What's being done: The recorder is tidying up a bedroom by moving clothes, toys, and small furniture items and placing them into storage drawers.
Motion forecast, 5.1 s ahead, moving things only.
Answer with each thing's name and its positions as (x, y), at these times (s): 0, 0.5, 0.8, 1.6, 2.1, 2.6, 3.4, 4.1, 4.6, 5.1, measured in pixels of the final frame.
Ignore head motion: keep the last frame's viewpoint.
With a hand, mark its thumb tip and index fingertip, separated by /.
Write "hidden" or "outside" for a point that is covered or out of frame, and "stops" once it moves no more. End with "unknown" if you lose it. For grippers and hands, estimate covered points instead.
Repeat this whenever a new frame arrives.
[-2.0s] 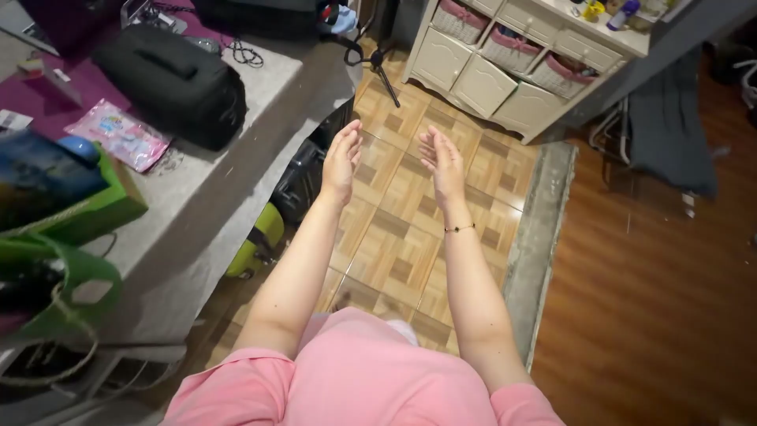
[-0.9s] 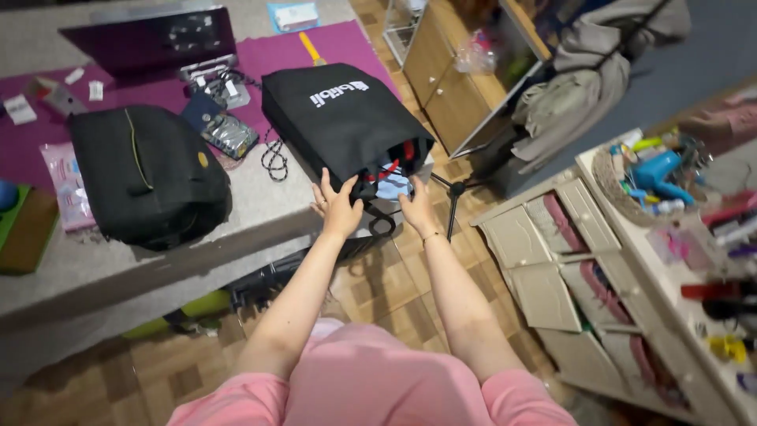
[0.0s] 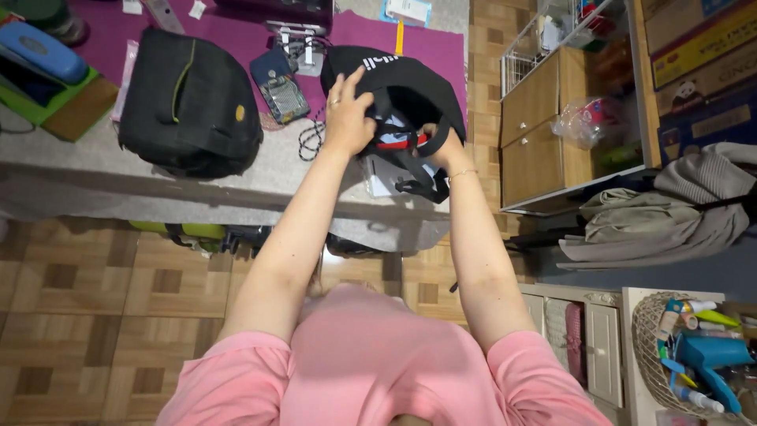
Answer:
black blibli tote bag: (400, 101) (413, 89) (399, 127) (411, 115) (400, 122) (410, 123) (410, 117) (414, 114) (406, 127) (406, 168)
light blue garment: (396, 128) (450, 146) (499, 92) (258, 66) (286, 133) (314, 184) stops
red and black earmuffs: (402, 142) (482, 155) (509, 94) (297, 86) (311, 127) (316, 143) stops
red toy train engine: hidden hidden hidden hidden hidden hidden hidden (426, 183) (554, 157) (436, 166)
blue space-print cap: hidden hidden hidden hidden hidden hidden hidden (419, 140) (575, 84) (445, 103)
left hand: (365, 121)/(370, 102) (407, 79)/(414, 73) (399, 101)/(395, 85) (411, 156)/(396, 117) (370, 164)/(368, 140) (399, 96)/(388, 87) (396, 102)/(381, 90) (386, 94)/(375, 80) (385, 94)/(375, 81) (386, 136)/(365, 107)
right hand: (415, 154)/(420, 139) (505, 163)/(505, 145) (531, 123)/(537, 106) (320, 97)/(322, 86) (289, 135)/(296, 104) (427, 140)/(438, 128) (372, 134)/(375, 118) (436, 189)/(439, 159) (569, 186)/(570, 94) (468, 188)/(444, 101)

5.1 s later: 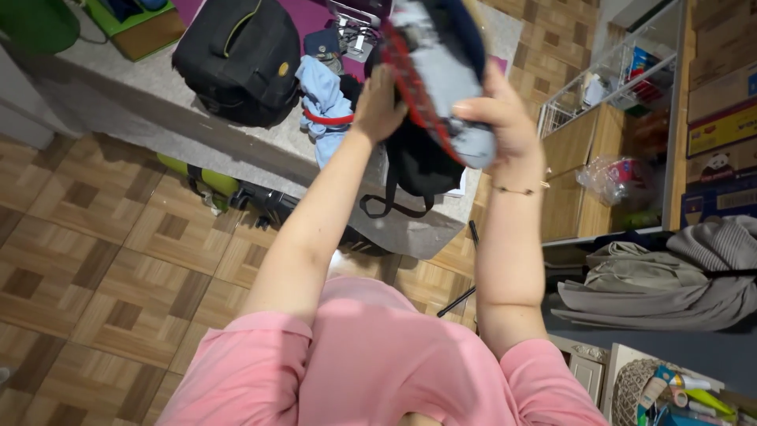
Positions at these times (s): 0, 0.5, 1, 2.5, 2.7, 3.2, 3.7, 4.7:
black blibli tote bag: (420, 160) (413, 98) (396, 79) (463, 24) (451, 10) (448, 16) (458, 41) (448, 94)
red toy train engine: (435, 85) (321, 97) (318, 112) (309, 107) stops
blue space-print cap: (459, 41) (354, 50) (348, 58) stops
black garment with red cartoon print: hidden hidden hidden hidden hidden hidden (455, 76) (518, 61)
small white oval object: hidden hidden hidden hidden hidden hidden (456, 102) (559, 108)
left hand: (406, 100)/(392, 67) (395, 151)/(402, 138) (384, 140)/(393, 116) (432, 16)/(425, 14) (429, 21)/(423, 19) (429, 19)/(423, 16) outside (411, 68)/(406, 92)
right hand: (460, 110)/(457, 34) (320, 84)/(348, 58) (311, 101)/(346, 57) (408, 85)/(413, 47) (399, 63)/(401, 31) (406, 87)/(409, 73) (450, 86)/(448, 82) (544, 74)/(557, 41)

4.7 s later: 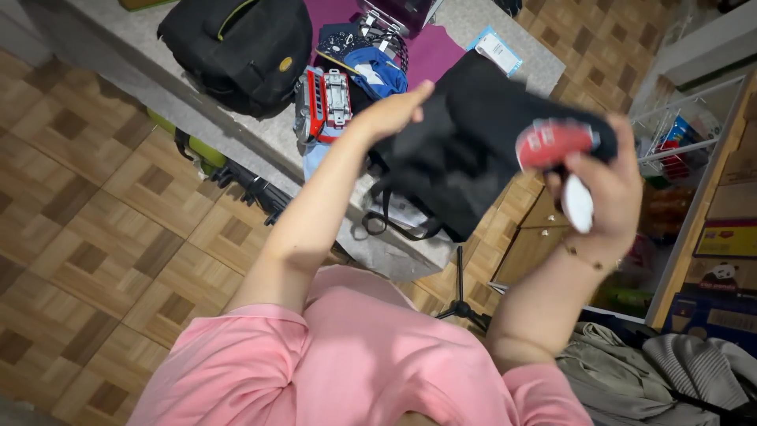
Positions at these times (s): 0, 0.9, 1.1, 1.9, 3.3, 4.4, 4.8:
black blibli tote bag: (455, 148) (472, 134) (466, 136) (457, 147) stops
red toy train engine: (310, 106) (310, 106) (310, 106) (310, 106) hidden (310, 101) (320, 87)
black garment with red cartoon print: (546, 133) (344, 128) (330, 126) (373, 134) (310, 135) (388, 157) (387, 160)
small white oval object: (577, 204) hidden hidden (433, 156) stops
left hand: (428, 94)/(418, 117) (338, 123)/(335, 103) (324, 119)/(324, 101) (358, 105)/(335, 86) (267, 73)/(356, 108) (336, 129)/(309, 94) (336, 120)/(313, 90)
right hand: (572, 158)/(599, 124) (417, 142)/(429, 127) (416, 139)/(436, 124) (396, 95)/(420, 76) (362, 160)/(366, 101) (405, 163)/(404, 128) (378, 176)/(381, 155)

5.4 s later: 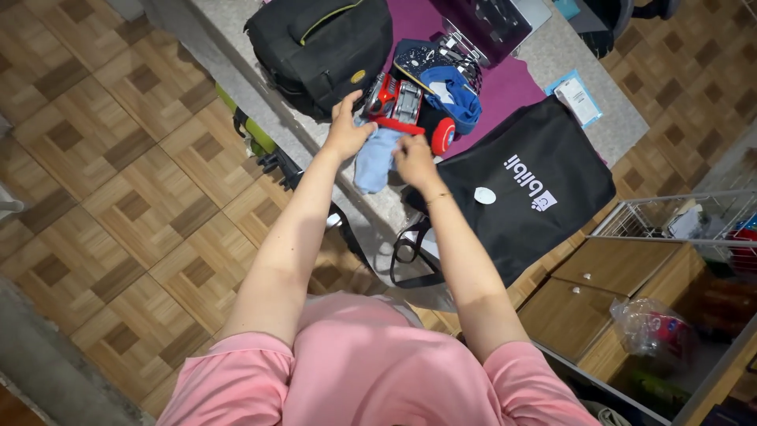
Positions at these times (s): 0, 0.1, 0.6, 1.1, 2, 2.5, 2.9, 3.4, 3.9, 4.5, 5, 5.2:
light blue garment: (377, 160) (390, 147) (450, 86) (440, 104) (487, 86) (584, 152) (536, 161) stops
red and black earmuffs: (426, 128) (426, 128) (426, 128) (426, 128) (426, 128) (426, 128) (426, 128) (426, 128) (426, 128) (393, 134) (387, 139) (387, 139)
red toy train engine: (381, 97) (381, 97) (381, 97) (381, 97) (381, 97) (381, 97) (381, 97) (381, 97) (381, 97) (381, 97) (362, 79) (358, 75)
blue space-print cap: (442, 85) (442, 85) (442, 85) (442, 85) (442, 85) (442, 85) (442, 85) (442, 85) (442, 85) (442, 85) (421, 84) (414, 88)
black garment with red cartoon print: (423, 196) (423, 196) (423, 196) (423, 196) (423, 196) (435, 197) (436, 200) (431, 206) (408, 180) (419, 200) stops
left hand: (374, 127)/(359, 91) (368, 125)/(350, 94) (377, 150)/(362, 128) (377, 114)/(390, 113) (388, 108)/(378, 61) (414, 191)/(407, 190) (425, 188)/(412, 192) (433, 185)/(430, 190) (406, 155)/(412, 151) (382, 141)/(370, 121) (358, 115)/(339, 98) (365, 126)/(334, 91)
right hand: (396, 150)/(399, 147) (419, 131)/(418, 130) (541, 51)/(521, 44) (491, 84)/(495, 84) (580, 88)/(597, 68) (586, 158)/(593, 147) (457, 184)/(480, 184) (437, 200)/(440, 203) (471, 127)/(467, 132) (420, 198)/(417, 181) (431, 86)/(436, 83) (394, 95)/(390, 88)

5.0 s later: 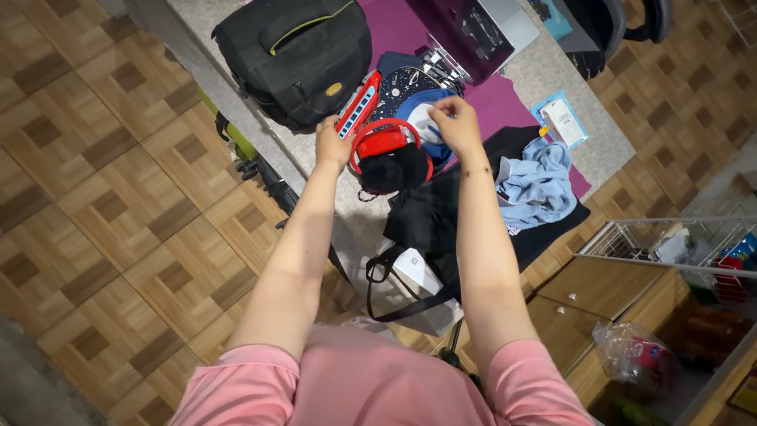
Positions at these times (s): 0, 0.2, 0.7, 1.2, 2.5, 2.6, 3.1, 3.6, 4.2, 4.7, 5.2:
red toy train engine: (358, 105) (355, 104) (347, 105) (263, 21) outside outside outside outside outside outside hidden
red toy train carriage: (381, 143) (381, 143) (372, 153) (378, 20) outside outside outside hidden hidden hidden hidden
left hand: (354, 134)/(336, 115) (361, 145)/(330, 109) (359, 135)/(334, 129) (302, 83)/(333, 70) outside outside outside outside outside outside outside
right hand: (430, 110)/(435, 107) (392, 117)/(388, 109) (380, 151)/(380, 137) (403, 28)/(400, 22) outside outside outside outside outside outside outside

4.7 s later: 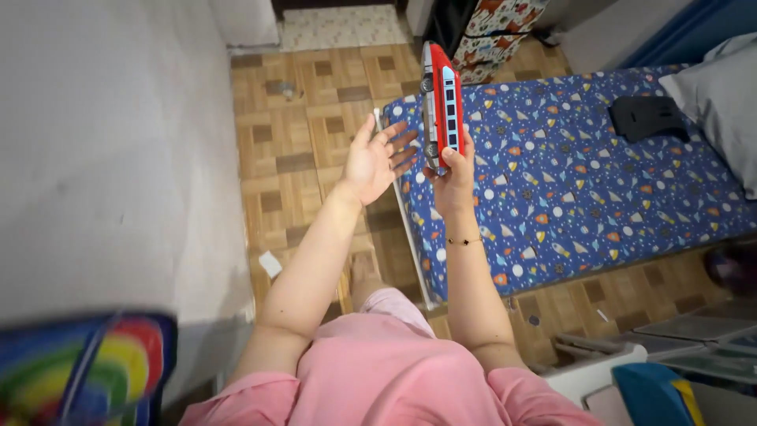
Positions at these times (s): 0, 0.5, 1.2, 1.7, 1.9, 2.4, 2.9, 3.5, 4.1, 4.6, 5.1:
red toy train engine: (442, 106) outside outside outside outside outside outside outside outside outside hidden
left hand: (370, 116)/(407, 123) outside outside outside outside outside outside outside outside outside outside
right hand: (448, 150)/(458, 126) outside outside outside outside outside outside outside outside outside outside

